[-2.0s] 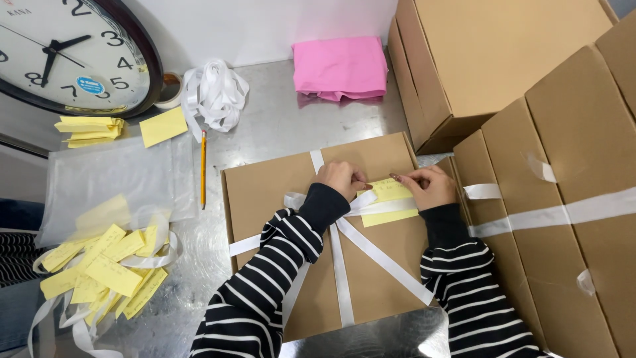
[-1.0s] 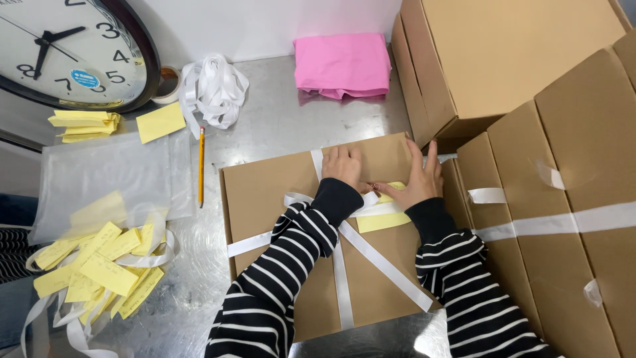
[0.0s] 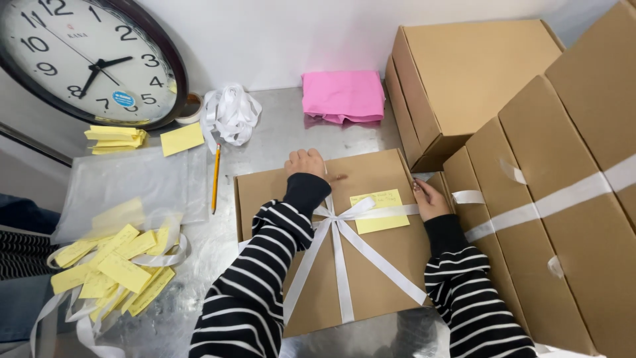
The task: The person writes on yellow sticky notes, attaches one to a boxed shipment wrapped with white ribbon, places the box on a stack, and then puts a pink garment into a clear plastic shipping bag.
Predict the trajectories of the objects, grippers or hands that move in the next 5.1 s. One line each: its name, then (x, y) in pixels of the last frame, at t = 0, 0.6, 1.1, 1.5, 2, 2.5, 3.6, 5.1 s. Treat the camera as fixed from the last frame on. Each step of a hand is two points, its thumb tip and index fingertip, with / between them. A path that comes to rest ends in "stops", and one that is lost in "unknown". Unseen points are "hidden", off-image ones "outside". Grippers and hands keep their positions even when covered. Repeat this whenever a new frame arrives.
cardboard box tied with white ribbon: (331, 239) (334, 231) (337, 259) (315, 309) hidden hidden hidden hidden
yellow sticky note with writing: (380, 211) (378, 206) (381, 226) (392, 257) hidden hidden hidden hidden
left hand: (341, 180)/(313, 161) (245, 260)/(229, 243) (249, 335)/(244, 306) outside unknown
right hand: (414, 185)/(416, 176) (430, 245)/(434, 250) (449, 281)/(445, 265) (485, 323)/(476, 292) unknown

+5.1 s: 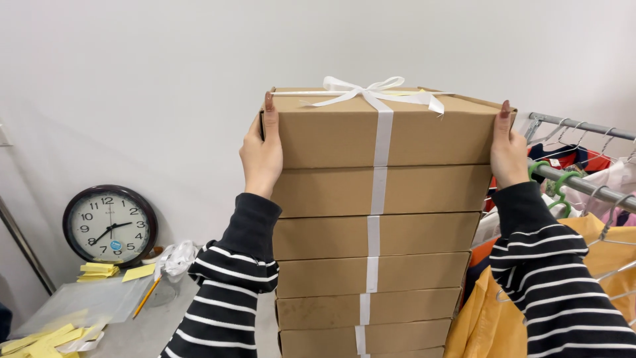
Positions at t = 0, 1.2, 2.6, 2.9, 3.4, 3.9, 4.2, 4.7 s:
cardboard box tied with white ribbon: (386, 124) (362, 134) hidden hidden hidden hidden hidden hidden
yellow sticky note with writing: (402, 93) (376, 100) hidden hidden hidden hidden hidden hidden
clear plastic bag: (87, 301) (87, 301) (87, 301) (87, 301) (72, 297) (54, 295) (73, 288) (140, 266)
left hand: (268, 104)/(272, 94) (129, 186)/(190, 168) (35, 338)/(51, 335) (59, 340)/(72, 336) (61, 331)/(73, 331) (52, 301)/(53, 305) (43, 293)/(62, 283) (113, 284)/(120, 282)
right hand: (505, 105)/(487, 137) (477, 185)/(457, 174) (113, 311)/(110, 309) (93, 321)/(96, 305) (94, 309)/(88, 309) (76, 305)/(70, 304) (128, 284)/(128, 288) (127, 293)/(135, 291)

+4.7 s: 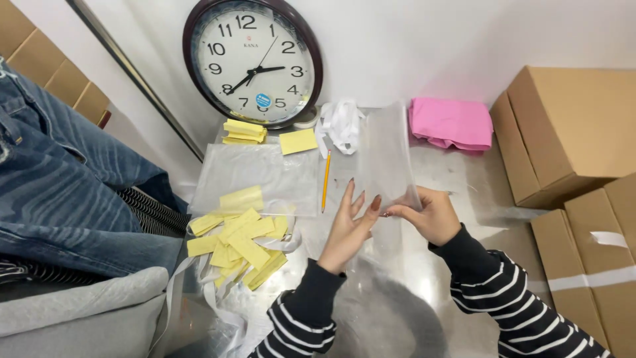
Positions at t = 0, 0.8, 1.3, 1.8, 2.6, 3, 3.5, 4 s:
clear plastic bag: (386, 164) (386, 241) (384, 254) (384, 254) (384, 254) (384, 254) (384, 254) (372, 255)
folded pink garment: (450, 123) (450, 123) (450, 123) (446, 124) (460, 136) (527, 203) (588, 340) outside
left hand: (380, 206)/(349, 181) (320, 238)/(324, 229) (335, 225)/(309, 217) (397, 171)/(396, 163) (400, 184)/(403, 179) (474, 276)/(456, 243) (465, 304)/(447, 287) (456, 292)/(448, 289)
right hand: (381, 210)/(389, 206) (477, 246)/(476, 249) (496, 210)/(489, 207) (467, 130)/(459, 150) (473, 123)/(469, 128) (529, 201)/(539, 189) (579, 327)/(582, 317) (591, 355)/(586, 340)

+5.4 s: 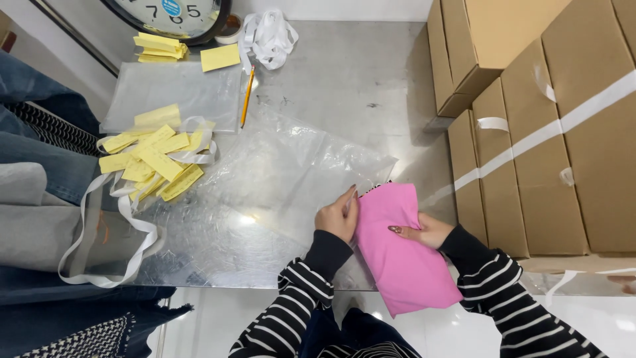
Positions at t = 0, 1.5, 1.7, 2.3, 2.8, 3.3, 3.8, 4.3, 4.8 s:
clear plastic bag: (298, 179) (348, 190) (349, 188) (334, 187) (326, 185) (317, 192) (322, 194) (308, 169) (307, 156)
folded pink garment: (402, 249) (321, 161) (318, 155) (296, 134) (296, 134) (295, 140) (301, 144) (304, 143) (303, 149)
left hand: (354, 201)/(355, 188) (316, 220)/(301, 225) (321, 231)/(320, 236) (304, 227)/(302, 229) (297, 204)/(295, 206) (273, 209)/(272, 208) (263, 187)/(270, 189) (239, 149)/(242, 152) (233, 175)/(235, 182)
right hand: (390, 228)/(385, 226) (333, 175)/(342, 172) (330, 168)/(343, 164) (313, 150)/(321, 149) (405, 222)/(402, 221) (395, 242)/(397, 238) (356, 167)/(357, 168) (362, 134)/(364, 137) (373, 153)/(378, 163)

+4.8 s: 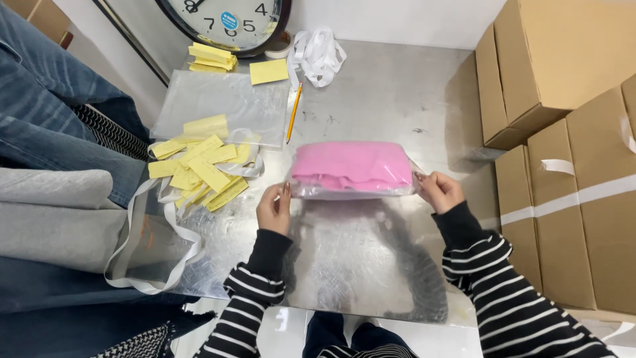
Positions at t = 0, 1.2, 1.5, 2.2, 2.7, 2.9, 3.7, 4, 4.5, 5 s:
clear plastic bag: (353, 174) (344, 235) (291, 238) (246, 215) stops
folded pink garment: (352, 167) (341, 230) (284, 234) (243, 210) stops
plain cardboard box: (566, 55) (566, 55) (566, 55) (566, 55) (566, 55) (566, 55) (600, 39) (570, 24) (449, 61) (425, 127)
left hand: (287, 189)/(288, 196) (298, 239)/(287, 240) (238, 245)/(232, 247) (220, 171)/(220, 164) (404, 114)/(401, 109) (489, 91)/(474, 94) (513, 78)/(501, 93) (482, 65)/(470, 79) (358, 104)/(348, 120) (313, 176)/(312, 185)
right hand: (422, 177)/(425, 187) (390, 207)/(391, 206) (320, 194)/(325, 190) (323, 162)/(325, 158) (489, 115)/(488, 109) (487, 133)/(489, 129) (516, 123)/(497, 133) (561, 94)/(526, 124) (524, 90)/(529, 127) (489, 163)/(527, 194)

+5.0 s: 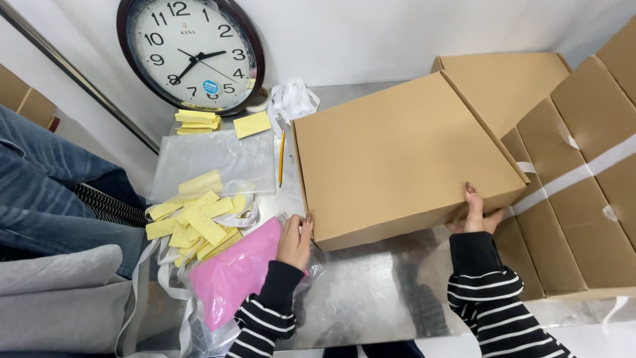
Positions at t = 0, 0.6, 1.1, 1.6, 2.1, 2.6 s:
plain cardboard box: (399, 161) (399, 198) (408, 207) (414, 216) (424, 216) (432, 205)
left hand: (307, 220)/(307, 228) (315, 245)/(300, 236) (326, 241)/(309, 232) (332, 246)/(318, 238) (310, 241)/(330, 245) (335, 185)/(302, 178)
right hand: (463, 181)/(502, 201) (456, 231)/(477, 244) (479, 235)/(470, 258) (500, 247)/(490, 259) (537, 239)/(502, 242) (622, 124)/(570, 130)

